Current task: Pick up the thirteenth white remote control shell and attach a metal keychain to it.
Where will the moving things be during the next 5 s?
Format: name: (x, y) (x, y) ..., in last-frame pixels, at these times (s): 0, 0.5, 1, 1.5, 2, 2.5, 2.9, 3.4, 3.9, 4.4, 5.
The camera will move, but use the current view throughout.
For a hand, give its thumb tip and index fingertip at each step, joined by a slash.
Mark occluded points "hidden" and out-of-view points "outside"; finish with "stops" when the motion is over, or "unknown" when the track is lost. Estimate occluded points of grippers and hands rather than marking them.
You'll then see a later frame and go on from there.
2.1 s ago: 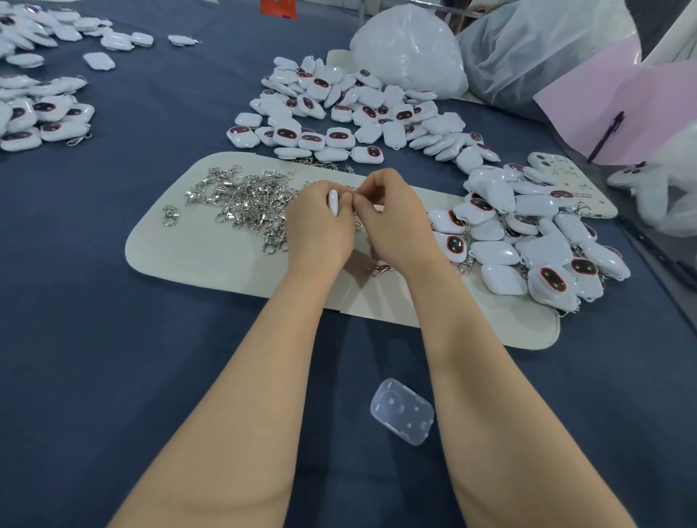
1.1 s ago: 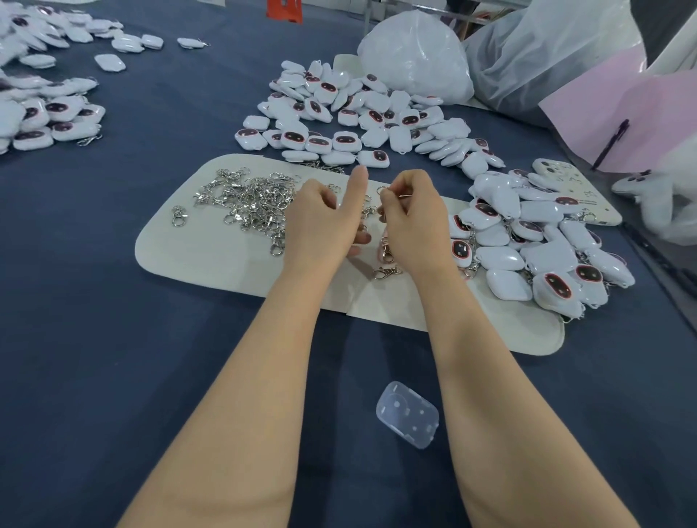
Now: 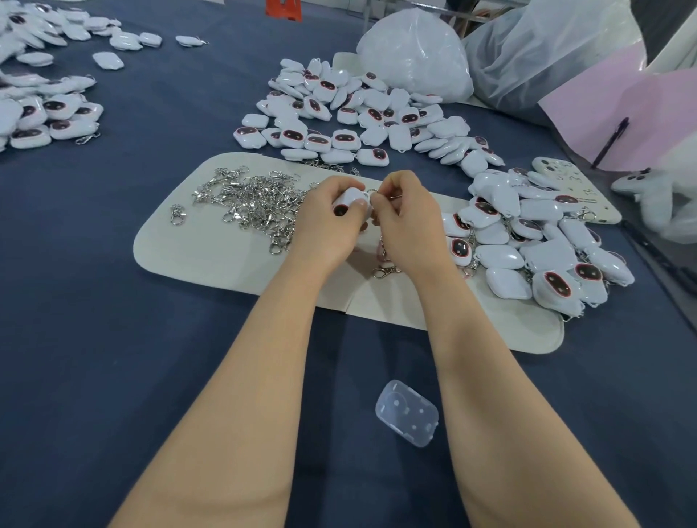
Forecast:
white remote shell with red-black face: (350, 202) (346, 205) (345, 201) (351, 203) (343, 190) (345, 191) (347, 190) (348, 192) (341, 186) (343, 190) (333, 187)
metal keychain clasp: (372, 195) (366, 200) (364, 185) (368, 194) (358, 176) (365, 180) (368, 184) (365, 173) (365, 189) (366, 181) (365, 191)
left hand: (358, 199)/(365, 186) (353, 198)/(361, 189) (349, 188)/(345, 190) (348, 191)/(350, 191) (341, 178)/(341, 189) (345, 181)/(346, 190) (344, 178)/(339, 183) (347, 180)/(350, 189) (350, 171)/(347, 161) (338, 175)/(337, 182) (334, 170)/(334, 173)
right hand: (377, 194)/(378, 193) (371, 203)/(371, 202) (370, 190)/(371, 180) (380, 190)/(366, 186) (363, 186)/(356, 181) (376, 182)/(364, 167) (381, 185)/(369, 179) (373, 175)/(369, 170) (378, 190)/(371, 194) (365, 185)/(367, 177) (371, 190)/(362, 185)

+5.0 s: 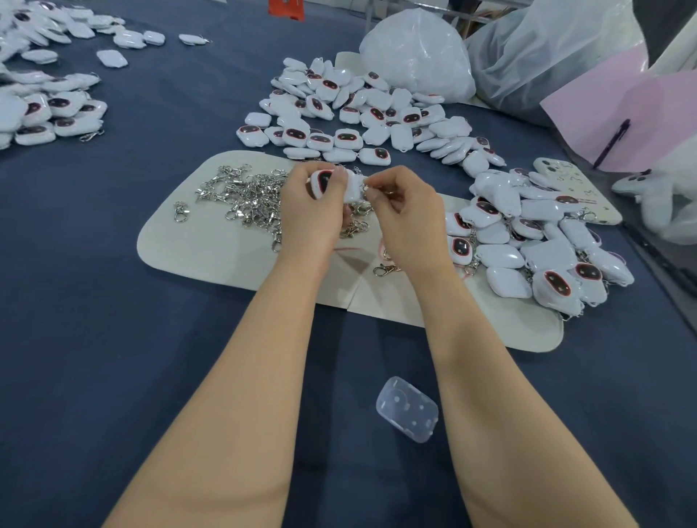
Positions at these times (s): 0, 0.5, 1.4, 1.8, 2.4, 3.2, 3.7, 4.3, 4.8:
white remote shell with red-black face: (335, 185) (335, 188) (359, 202) (353, 201) (370, 208) (529, 234) stops
white remote shell with red-black face: (375, 157) (375, 157) (375, 157) (375, 157) (375, 157) (375, 157) (381, 140) (337, 181) (332, 177)
metal keychain clasp: (367, 189) (367, 190) (374, 188) (378, 193) (390, 223) hidden hidden hidden hidden
left hand: (337, 169)/(336, 171) (334, 175)/(332, 176) (373, 197)/(366, 188) (367, 192)/(374, 197) (381, 215)/(364, 169) (385, 134)/(379, 133) (345, 135)/(351, 136) (330, 187)/(336, 172) (346, 183)/(340, 169)
right hand: (372, 189)/(364, 183) (376, 190)/(365, 177) (391, 185)/(377, 177) (394, 187)/(377, 181) (381, 191)/(377, 198) (373, 162)/(375, 148) (381, 147)/(387, 136) (365, 216)/(356, 212) (387, 187)/(379, 175)

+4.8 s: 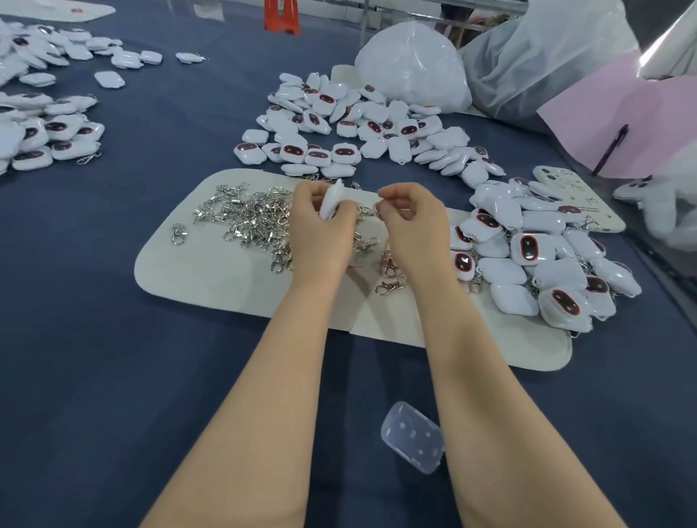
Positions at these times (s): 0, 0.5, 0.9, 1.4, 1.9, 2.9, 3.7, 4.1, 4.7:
white remote shell with red-black face: (331, 200) (343, 207) (347, 207) (335, 206) (346, 210) (345, 210) (350, 211) (353, 214) (345, 215)
metal keychain clasp: (377, 208) (370, 202) (367, 196) (362, 201) (369, 202) (368, 205) (368, 206) (366, 207) (362, 208)
left hand: (345, 201)/(339, 187) (365, 202)/(369, 203) (365, 201)/(365, 218) (355, 197)/(362, 199) (362, 199)/(362, 208) (355, 204)/(353, 215) (354, 203)/(357, 213) (353, 203)/(354, 212) (351, 210)/(354, 228)
right hand: (386, 203)/(378, 191) (380, 196)/(374, 182) (380, 199)/(364, 190) (368, 200)/(364, 199) (376, 202)/(369, 200) (370, 205)/(375, 199) (371, 207)/(372, 202) (368, 210)/(371, 205) (370, 214)/(366, 208)

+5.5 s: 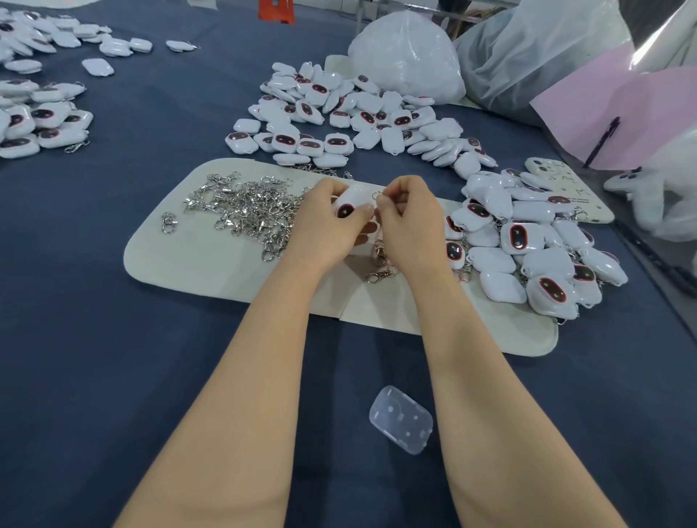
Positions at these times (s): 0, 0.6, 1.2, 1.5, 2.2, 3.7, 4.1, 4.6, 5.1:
metal keychain clasp: (377, 197) (365, 201) (366, 206) (363, 205) (365, 206) (361, 183) (362, 194) (366, 178) (369, 173)
left hand: (368, 204)/(358, 195) (360, 207)/(351, 198) (361, 210)/(351, 199) (357, 211)/(349, 200) (355, 210)/(352, 199) (344, 194)/(354, 185) (338, 190)/(339, 184) (345, 188)/(343, 195) (350, 184)/(356, 190)
right hand: (385, 196)/(383, 191) (372, 201)/(368, 199) (373, 203)/(371, 199) (372, 207)/(368, 203) (369, 208)/(368, 203) (367, 193)/(364, 180) (372, 191)/(364, 192) (370, 184)/(366, 176) (373, 178)/(366, 171)

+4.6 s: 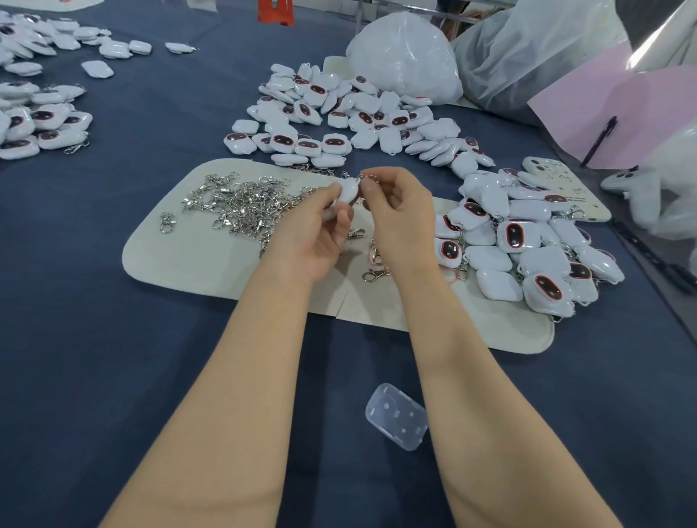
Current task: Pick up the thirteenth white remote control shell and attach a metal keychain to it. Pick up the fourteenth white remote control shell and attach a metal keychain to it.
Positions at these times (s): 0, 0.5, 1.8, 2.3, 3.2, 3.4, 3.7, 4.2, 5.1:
white remote shell with red-black face: (344, 193) (350, 190) (330, 184) (337, 192) (350, 193) (348, 190) (339, 194) (342, 187) (554, 239)
metal keychain clasp: (363, 177) (365, 173) (357, 184) (359, 181) (364, 196) (361, 180) (364, 189) (360, 206) hidden
left hand: (342, 187)/(339, 194) (347, 184)/(353, 190) (331, 175)/(324, 180) (333, 181)/(331, 190) (340, 185)/(341, 195) (336, 183)/(341, 191) (335, 181)/(334, 188) (332, 170)/(347, 161) (310, 141)/(314, 135)
right hand: (367, 183)/(362, 175) (369, 178)/(362, 171) (360, 191)/(356, 184) (368, 183)/(363, 180) (365, 176)/(366, 177) (367, 182)/(361, 175) (375, 187)/(363, 183) (359, 181)/(353, 165) (324, 168)/(324, 150)

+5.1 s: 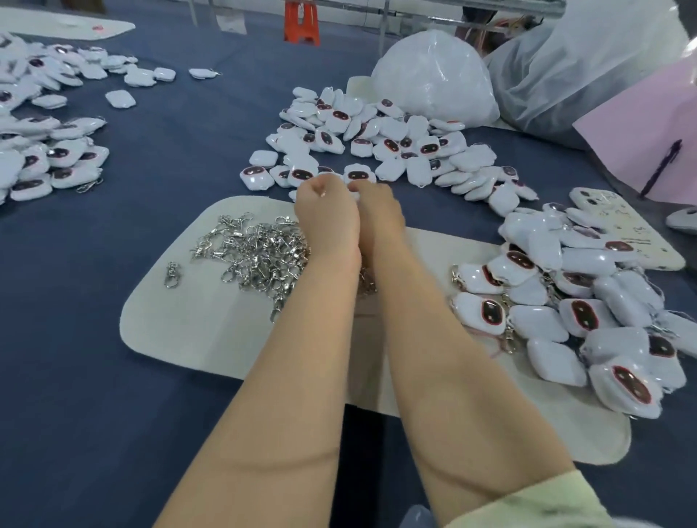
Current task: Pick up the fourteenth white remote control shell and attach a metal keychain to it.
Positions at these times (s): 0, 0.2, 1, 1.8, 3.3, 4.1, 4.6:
white remote shell with red-black face: hidden hidden (375, 243) (351, 240) (359, 247) (343, 221) (351, 225)
left hand: (331, 181)/(336, 175) (324, 177)/(328, 172) (373, 207)/(372, 242) (333, 234)/(357, 202) (388, 233)/(391, 232) (373, 227)/(373, 231) (381, 239)/(385, 238)
right hand: (346, 206)/(347, 185) (351, 193)/(352, 184) (406, 221)/(395, 212) (415, 243)/(401, 229) (405, 232)/(393, 225) (392, 239)/(390, 234) (399, 235)/(393, 230)

